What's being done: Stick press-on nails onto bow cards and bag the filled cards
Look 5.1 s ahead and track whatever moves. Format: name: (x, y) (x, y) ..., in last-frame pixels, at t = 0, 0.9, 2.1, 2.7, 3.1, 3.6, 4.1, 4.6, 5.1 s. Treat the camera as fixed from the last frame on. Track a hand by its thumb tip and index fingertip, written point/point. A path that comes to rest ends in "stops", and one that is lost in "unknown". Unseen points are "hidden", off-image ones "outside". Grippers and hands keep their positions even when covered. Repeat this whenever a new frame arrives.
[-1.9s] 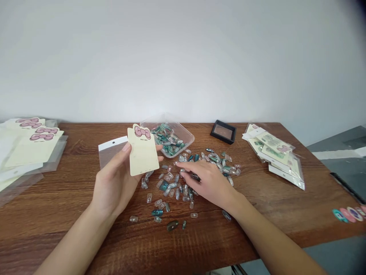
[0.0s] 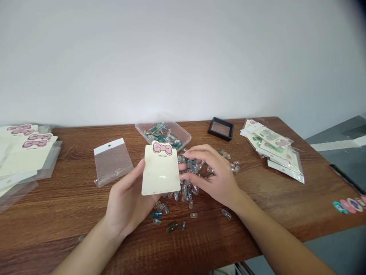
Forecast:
cream card with pink bow: (161, 169) (146, 160) (164, 173) (161, 171) (163, 171) (164, 171) (175, 182) (181, 187) (182, 187)
clear glitter press-on nail: hidden hidden (183, 168) (179, 164) (180, 165) (181, 165) (183, 176) (180, 182) (179, 182)
left hand: (143, 158)/(164, 149) (130, 149)/(151, 138) (148, 163)/(166, 149) (148, 160)/(167, 152) (150, 159)/(165, 148) (149, 159)/(166, 147) (163, 175)/(175, 155) (170, 183)/(181, 160) (171, 183)/(181, 161)
right hand: (184, 174)/(184, 158) (187, 182)/(189, 182) (190, 171)/(186, 171) (190, 172)/(181, 170) (191, 171)/(181, 170) (192, 171)/(183, 170) (189, 181)/(183, 178) (187, 190)/(181, 188) (185, 191)/(180, 188)

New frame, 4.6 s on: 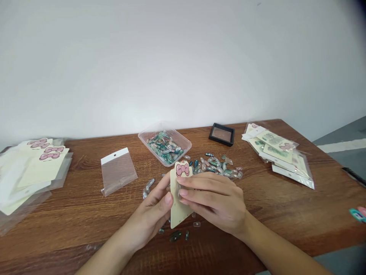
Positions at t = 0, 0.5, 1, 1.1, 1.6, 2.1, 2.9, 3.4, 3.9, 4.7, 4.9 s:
cream card with pink bow: (181, 195) (182, 195) (182, 194) (182, 194) (183, 195) (173, 186) (143, 166) (152, 170) (151, 169) (174, 190) (176, 192)
clear glitter press-on nail: (179, 190) (179, 190) (178, 190) (178, 190) (179, 190) (166, 182) (151, 173) (143, 168) (142, 167) (167, 188) (170, 190)
left hand: (170, 191)/(181, 168) (171, 191)/(181, 169) (170, 191)/(179, 170) (170, 191)/(179, 170) (171, 191)/(181, 170) (166, 182)/(179, 180) (138, 157)/(147, 145) (138, 158)/(161, 154) (138, 157)/(159, 153) (159, 176)/(182, 169) (161, 181)/(180, 171)
right hand: (186, 198)/(180, 196) (184, 199)/(179, 196) (182, 200)/(179, 196) (182, 200)/(179, 196) (184, 199)/(180, 198) (190, 194)/(187, 183) (186, 190)/(184, 189) (185, 188)/(185, 185) (186, 191)/(187, 190) (184, 188)/(181, 183) (182, 192)/(179, 187)

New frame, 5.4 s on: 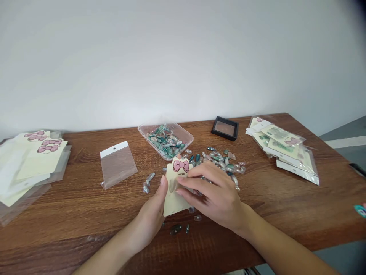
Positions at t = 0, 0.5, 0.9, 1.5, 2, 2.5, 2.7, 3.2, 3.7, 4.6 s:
cream card with pink bow: (178, 187) (177, 188) (161, 174) (148, 166) stops
clear glitter press-on nail: (172, 186) (170, 186) (150, 172) (137, 164) stops
left hand: (162, 177)/(182, 168) (162, 176)/(185, 170) (163, 168)/(170, 158) (153, 160)/(154, 146) (152, 161)/(155, 146) (150, 161)/(153, 147) (150, 162)/(154, 147) (147, 162)/(155, 148) stops
right hand: (182, 187)/(180, 183) (180, 189)/(179, 181) (195, 168)/(193, 163) (187, 200)/(190, 198) (187, 197)/(188, 194) (187, 193)/(190, 191) (188, 188)/(191, 187) (186, 187)/(188, 190) (185, 183)/(184, 184) (177, 183)/(181, 181)

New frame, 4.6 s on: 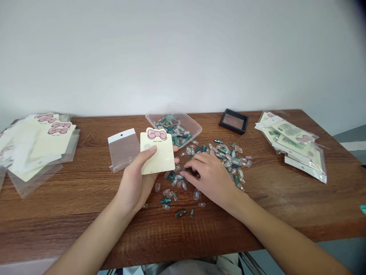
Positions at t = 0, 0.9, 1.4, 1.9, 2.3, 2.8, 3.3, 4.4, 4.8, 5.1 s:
cream card with pink bow: (157, 151) (156, 150) (156, 151) (153, 148) (154, 149) (154, 149) (154, 149) (178, 167) (183, 172) (184, 174)
clear glitter press-on nail: (147, 147) (146, 147) (147, 147) (143, 145) (144, 146) (144, 146) (143, 146) (168, 165) (174, 170) (175, 171)
clear press-on nail: hidden hidden hidden hidden hidden hidden hidden (173, 164) (179, 169) (180, 170)
left hand: (156, 146)/(164, 135) (155, 146)/(164, 134) (156, 146)/(165, 135) (152, 145)/(165, 139) (154, 144)/(166, 141) (153, 145)/(163, 135) (152, 144)/(163, 135) (166, 155)/(182, 150) (170, 162)/(187, 157) (170, 162)/(187, 157)
right hand: (183, 171)/(187, 170) (189, 157)/(188, 160) (189, 159)/(187, 162) (195, 159)/(185, 160) (187, 164)/(185, 165) (190, 162)/(192, 164) (193, 164)/(187, 166) (193, 169)/(192, 165) (191, 173)/(189, 167) (190, 172)/(188, 168)

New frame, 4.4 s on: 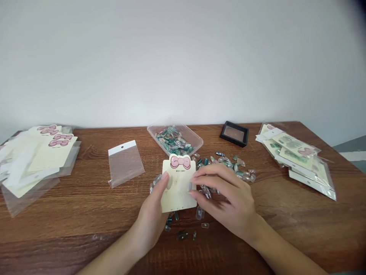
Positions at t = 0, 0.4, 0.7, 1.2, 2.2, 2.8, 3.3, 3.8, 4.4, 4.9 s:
cream card with pink bow: (179, 184) (185, 190) (185, 191) (182, 185) (157, 167) (158, 168) (161, 170) (164, 172) (163, 173) (180, 188)
clear glitter press-on nail: (169, 182) (175, 188) (177, 189) (173, 186) (147, 166) (148, 166) (150, 167) (153, 169) hidden hidden
clear press-on nail: (174, 180) (181, 186) (181, 187) (178, 185) (152, 165) (153, 165) (155, 165) (157, 169) (158, 169) hidden
gray-green press-on nail: (190, 186) (188, 188) (186, 189) (183, 184) (157, 164) (158, 164) (160, 166) (163, 169) (162, 170) (180, 186)
silvery teal press-on nail: hidden hidden hidden hidden hidden hidden (189, 193) (188, 190) (191, 187) (191, 193)
left hand: (167, 171)/(183, 165) (171, 178)/(188, 173) (171, 178)/(188, 172) (185, 184)/(188, 176) (166, 165)/(163, 149) (163, 165)/(165, 152) (160, 165)/(173, 158) (152, 163)/(171, 152) (157, 163)/(170, 152) (174, 179)/(189, 170)
right hand: (195, 187)/(194, 184) (193, 191)/(191, 186) (192, 190)/(190, 186) (193, 187)/(190, 178) (193, 192)/(193, 192) (194, 188)/(188, 187) (192, 192)/(190, 192) (192, 190)/(189, 187) (197, 186)/(193, 186) (196, 196)/(194, 191)

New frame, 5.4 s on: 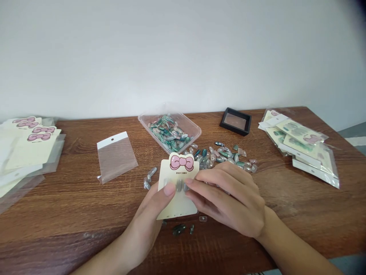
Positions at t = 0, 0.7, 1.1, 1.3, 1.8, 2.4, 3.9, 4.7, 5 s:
cream card with pink bow: (178, 187) (179, 186) (170, 178) (148, 163) (151, 161) (142, 156) (149, 161) (143, 158) (142, 157)
clear glitter press-on nail: (166, 183) (166, 184) (157, 176) (132, 162) (136, 161) (130, 160) (136, 160) (130, 157) (129, 157)
clear press-on nail: hidden (173, 182) (163, 175) (138, 161) (142, 160) (136, 158) (141, 158) (135, 155) (135, 154)
gray-green press-on nail: (179, 186) (178, 182) (169, 174) (144, 159) (148, 158) (142, 155) (147, 156) (141, 153) (140, 153)
silvery teal press-on nail: (186, 186) (183, 185) (175, 174) (150, 158) (153, 157) (148, 153) (153, 156) (146, 152) (146, 152)
left hand: (168, 183)/(185, 168) (174, 182)/(186, 168) (177, 178)/(183, 162) (156, 162)/(155, 138) (159, 161)/(162, 144) (152, 155)/(148, 136) (153, 158)/(153, 140) (146, 153)/(149, 140) (145, 152)/(149, 139)
right hand: (192, 189)/(188, 183) (192, 186)/(186, 183) (198, 177)/(194, 163) (196, 176)/(192, 174) (192, 198)/(192, 192) (193, 193)/(193, 194) (192, 188)/(187, 187) (172, 185)/(166, 183) (172, 185)/(171, 182)

